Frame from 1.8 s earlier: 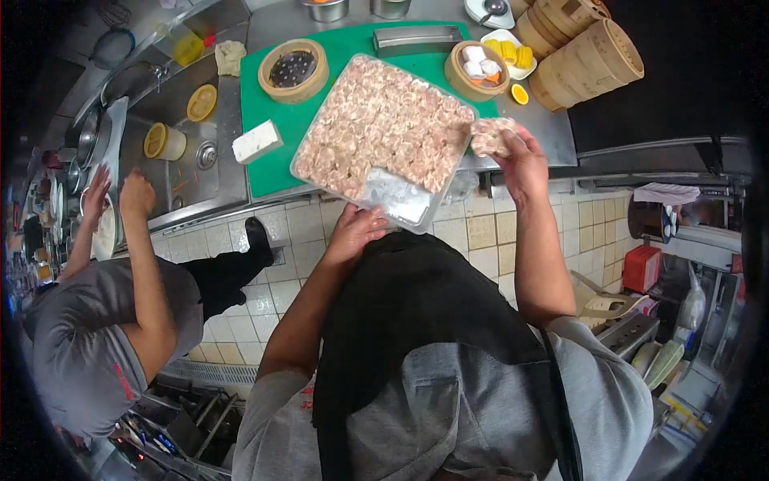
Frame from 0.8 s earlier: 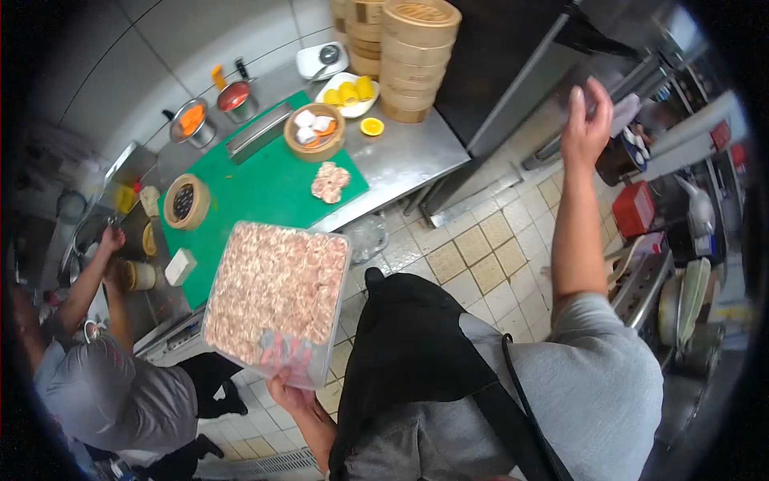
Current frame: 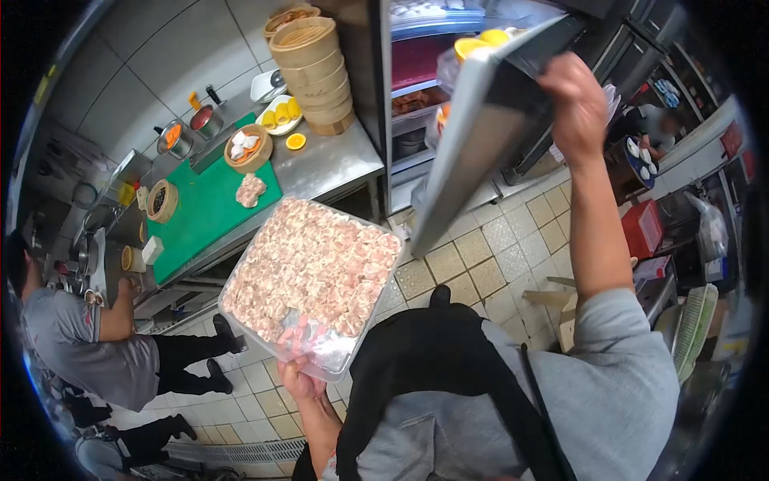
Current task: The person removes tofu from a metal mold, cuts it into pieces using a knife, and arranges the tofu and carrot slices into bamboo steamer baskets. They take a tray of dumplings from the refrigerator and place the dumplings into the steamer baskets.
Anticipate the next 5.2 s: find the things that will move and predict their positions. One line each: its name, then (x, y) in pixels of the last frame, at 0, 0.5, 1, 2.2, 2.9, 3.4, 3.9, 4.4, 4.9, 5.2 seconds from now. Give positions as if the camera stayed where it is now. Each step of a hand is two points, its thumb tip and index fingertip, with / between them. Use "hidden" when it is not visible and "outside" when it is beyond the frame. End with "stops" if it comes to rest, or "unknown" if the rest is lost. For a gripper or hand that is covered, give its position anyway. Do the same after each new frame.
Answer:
clear plastic tray of dumplings: (311, 284) (323, 279) (329, 292) (317, 228) hidden hidden hidden hidden hidden hidden
refrigerator door: (493, 132) (506, 254) (515, 367) (499, 395) (281, 416) (223, 371) stops
pork dumpling: (249, 184) (249, 184) (249, 184) (249, 184) (249, 184) (212, 294) (220, 309) (177, 321) (154, 329) (150, 330)
pork dumpling: (258, 188) (258, 188) (258, 188) (258, 188) (258, 188) (214, 284) (223, 299) (184, 329) (160, 339) (155, 339)
pork dumpling: (243, 196) (243, 196) (243, 196) (243, 196) (243, 196) (216, 306) (222, 322) (167, 329) (145, 338) (141, 340)
pork dumpling: (251, 201) (251, 201) (251, 201) (251, 201) (251, 201) (219, 298) (226, 314) (173, 337) (152, 348) (147, 349)
left hand: (298, 360)/(289, 328) (275, 318)/(287, 291) (284, 315)/(293, 294) (297, 318)/(312, 302) (217, 446)/(218, 442) (172, 388)/(174, 378) (154, 362)/(160, 348) (139, 346)/(147, 339) (121, 338)/(132, 342) (119, 336)/(131, 345)
right hand: (554, 80)/(550, 85) (637, 390)/(601, 376) outside outside outside (173, 341)/(175, 323) (184, 333)/(187, 322) (147, 343)/(153, 334) (128, 351)/(130, 340) (129, 348)/(129, 338)

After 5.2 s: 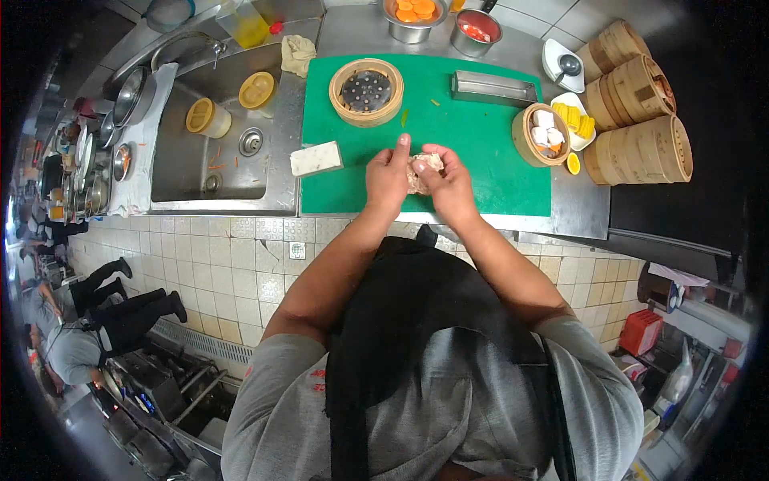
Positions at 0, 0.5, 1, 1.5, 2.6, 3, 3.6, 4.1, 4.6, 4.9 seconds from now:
pork dumpling: (430, 160) (425, 157) (441, 151) (426, 154) (362, 73) stops
pork dumpling: (430, 178) (425, 176) (444, 171) (450, 157) (392, 75) (382, 78) stops
pork dumpling: (415, 165) (411, 162) (397, 165) hidden (392, 165) (392, 165) (384, 168) (396, 175) (353, 102) (360, 92)
pork dumpling: (415, 184) (411, 182) (397, 182) hidden (397, 151) (397, 151) (401, 161) (417, 170) (432, 143) (410, 115)
left hand: (403, 134)/(409, 163) (400, 135)/(404, 155) (393, 139)/(394, 156) (432, 166)/(429, 143) (368, 81)/(356, 62) (362, 85)/(352, 58) (397, 178)/(385, 155) (407, 180)/(403, 171) (373, 116)/(357, 92) (368, 102)/(353, 89)
right hand: (416, 164)/(420, 150) (410, 161)/(415, 147) (442, 141)/(439, 146) (432, 168)/(430, 151) (384, 89)/(393, 65) (392, 97)/(394, 76) (405, 176)/(394, 150) (415, 185)/(405, 161) (419, 157)/(420, 131) (400, 124)/(415, 111)

